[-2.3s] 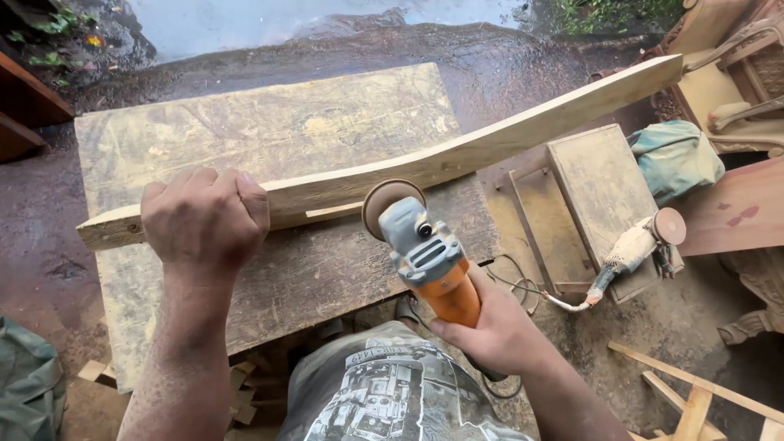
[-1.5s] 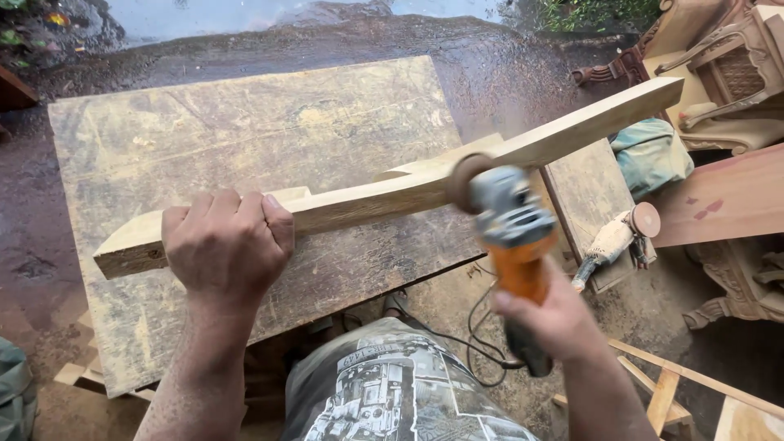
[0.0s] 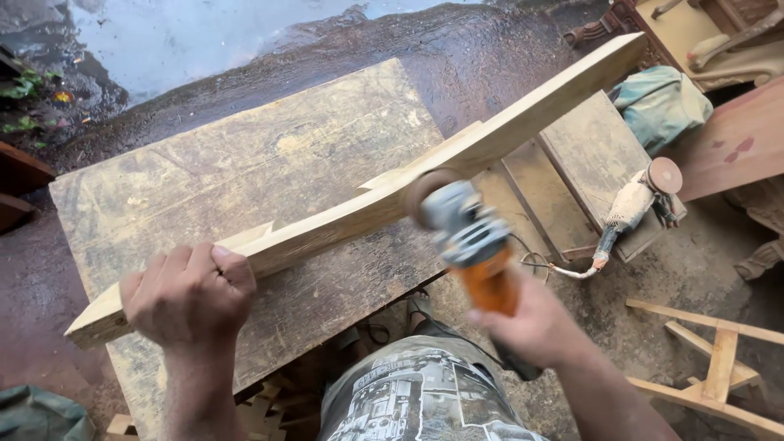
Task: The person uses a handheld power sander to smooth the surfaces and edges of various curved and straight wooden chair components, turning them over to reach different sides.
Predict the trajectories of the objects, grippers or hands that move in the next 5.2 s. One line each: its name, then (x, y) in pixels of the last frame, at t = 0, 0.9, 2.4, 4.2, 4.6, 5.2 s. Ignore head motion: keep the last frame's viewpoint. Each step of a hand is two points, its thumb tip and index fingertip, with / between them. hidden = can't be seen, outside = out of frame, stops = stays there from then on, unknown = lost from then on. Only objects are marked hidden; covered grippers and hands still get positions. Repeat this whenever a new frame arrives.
orange angle grinder sander: (478, 255) (658, 137) (484, 243) hidden (588, 194) (550, 240)
wooden chair back frame: (374, 202) (371, 202) (377, 200) (244, 206) (224, 191) (259, 217)
left hand: (209, 246)/(206, 255) (183, 272)/(183, 288) (191, 274)/(189, 291) (225, 164)/(244, 170) (263, 171)/(273, 181) (300, 225)/(234, 251)
right hand: (471, 317)/(469, 269) (626, 198)/(617, 178) (519, 291)/(501, 244) unknown

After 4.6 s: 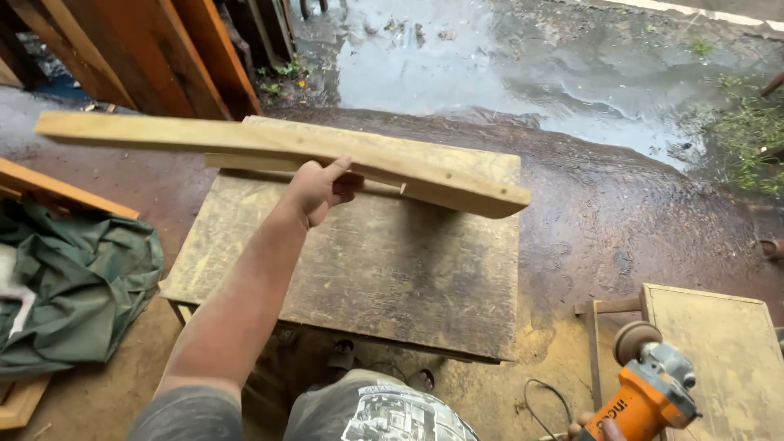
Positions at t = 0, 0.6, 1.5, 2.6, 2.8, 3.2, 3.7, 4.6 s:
orange angle grinder sander: (646, 392) (553, 394) (411, 314) (395, 315) (477, 321) (406, 314) (403, 318) (411, 315)
wooden chair back frame: (312, 153) (314, 181) (322, 198) stops
left hand: (345, 157)/(351, 169) (335, 205)/(285, 192) (302, 239)/(299, 235) (302, 238)/(301, 234) (303, 239)/(304, 232) (300, 239)/(298, 235) (306, 233)/(305, 232) (304, 233)/(302, 232)
right hand: (595, 417)/(584, 412) (513, 433)/(531, 407) (385, 357)/(410, 328) (380, 354)/(404, 326) (438, 350)/(460, 341) (384, 353)/(410, 330) (376, 360)/(404, 335) (380, 354)/(411, 333)

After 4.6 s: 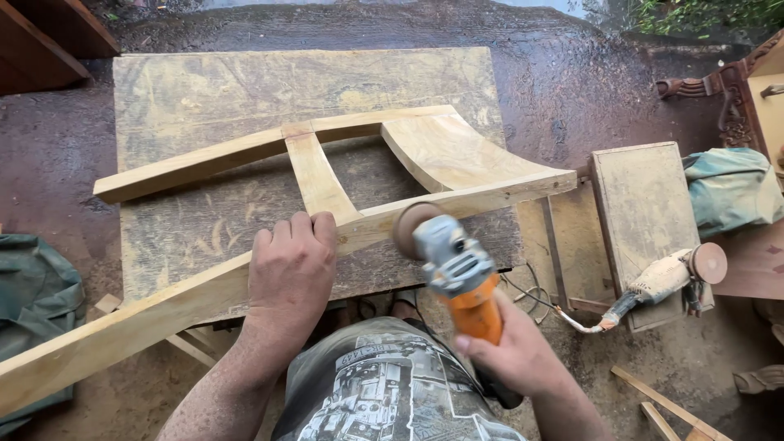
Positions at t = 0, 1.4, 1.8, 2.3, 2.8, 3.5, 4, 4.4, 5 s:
orange angle grinder sander: (466, 285) (484, 280) (581, 262) (572, 267) (553, 268) (560, 269) (565, 272) (561, 268) (549, 266)
wooden chair back frame: (318, 181) (328, 187) (326, 189) (320, 184) (314, 187) (305, 195) (308, 194) (305, 189) (319, 188)
left hand: (316, 234)/(315, 235) (278, 242)/(278, 244) (277, 244)/(275, 245) (268, 243)/(262, 244) (281, 267)/(256, 253) (273, 274)/(245, 262) (268, 269)/(250, 253) (259, 265)/(244, 250) (272, 255)/(269, 253)
right hand: (459, 341)/(464, 300) (504, 328)/(491, 281) (567, 299)/(555, 279) (565, 303)/(552, 275) (554, 311)/(547, 275) (558, 309)/(547, 274) (560, 306)/(555, 274) (554, 307)/(547, 270) (543, 308)/(538, 272)

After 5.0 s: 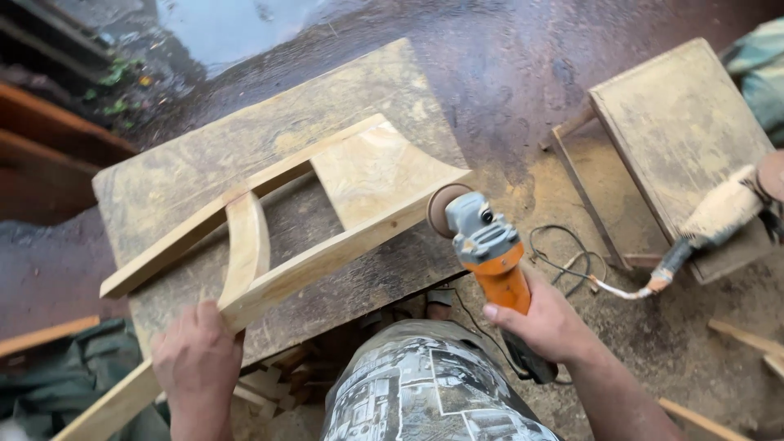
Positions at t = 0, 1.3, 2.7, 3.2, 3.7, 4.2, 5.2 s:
orange angle grinder sander: (495, 261) (423, 274) (613, 220) (592, 222) (550, 245) (325, 392) (345, 371)
wooden chair back frame: (251, 245) (207, 248) (241, 235) (210, 191) (227, 232) (233, 285) (278, 248)
left hand: (219, 317)/(213, 317) (215, 293)/(213, 291) (204, 275)/(191, 276) (138, 232)/(70, 199) (60, 378)/(30, 393) (122, 431)/(117, 428) (151, 428)/(149, 431)
right hand: (485, 311)/(492, 267) (416, 330)/(431, 291) (602, 250)/(586, 248) (581, 247)/(574, 242) (538, 297)/(531, 260) outside/(338, 391) (354, 434)/(356, 367)

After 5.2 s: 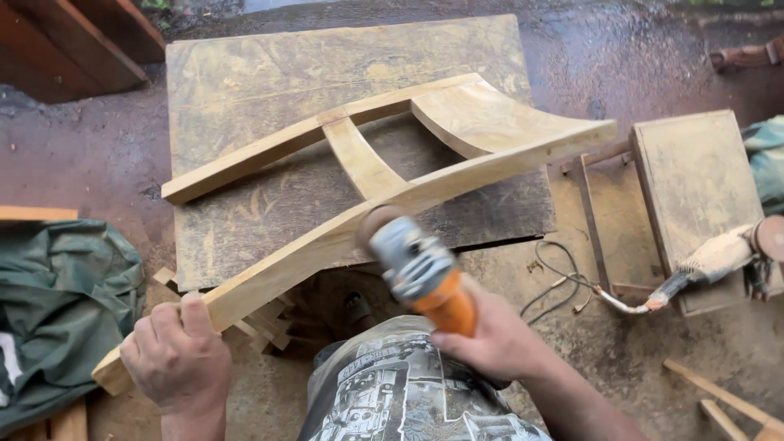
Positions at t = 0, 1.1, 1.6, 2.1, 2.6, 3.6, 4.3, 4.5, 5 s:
orange angle grinder sander: (431, 284) (508, 258) (393, 298) (529, 243) (613, 207) (487, 246) (504, 248) (530, 234) (668, 224)
wooden chair back frame: (365, 165) (367, 163) (364, 158) (363, 163) (337, 179) (351, 167) (338, 179) (337, 175) (336, 167)
left hand: (192, 307)/(188, 309) (191, 297)/(188, 295) (189, 300)/(185, 295) (191, 306)/(175, 308) (199, 315)/(150, 337) (166, 318)/(165, 327) (185, 308)/(146, 338) unknown
right hand: (438, 340)/(436, 286) (491, 308)/(493, 272) (415, 353)/(407, 293) (525, 290)/(526, 245) (604, 235)/(598, 223) (488, 300)/(484, 257) (521, 295)/(513, 257) (537, 282)/(527, 246) (654, 245)/(637, 238)

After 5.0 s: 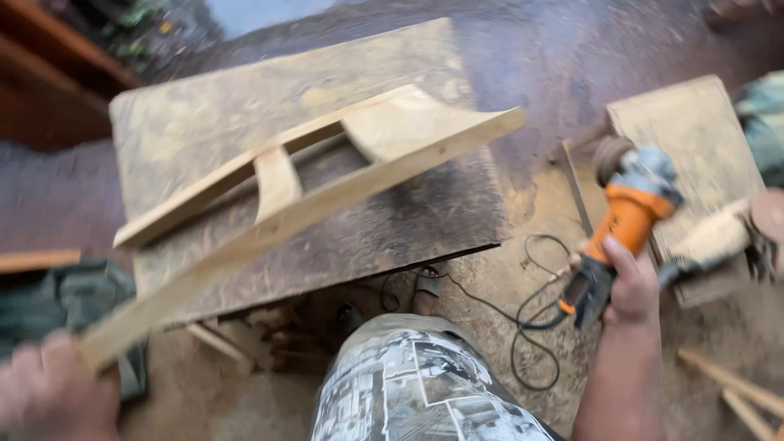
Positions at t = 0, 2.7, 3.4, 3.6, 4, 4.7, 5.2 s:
orange angle grinder sander: (625, 220) (577, 270) (580, 285) (576, 286) (569, 263) (320, 252) (346, 206)
wooden chair back frame: (281, 186) hidden hidden hidden (259, 126) (206, 184) (233, 160)
right hand: (610, 245)/(597, 237) (568, 297)/(546, 264) (569, 308)/(554, 276) (563, 317)/(552, 286) (550, 290)/(545, 267) (329, 311)/(321, 258) (350, 261)/(349, 206)

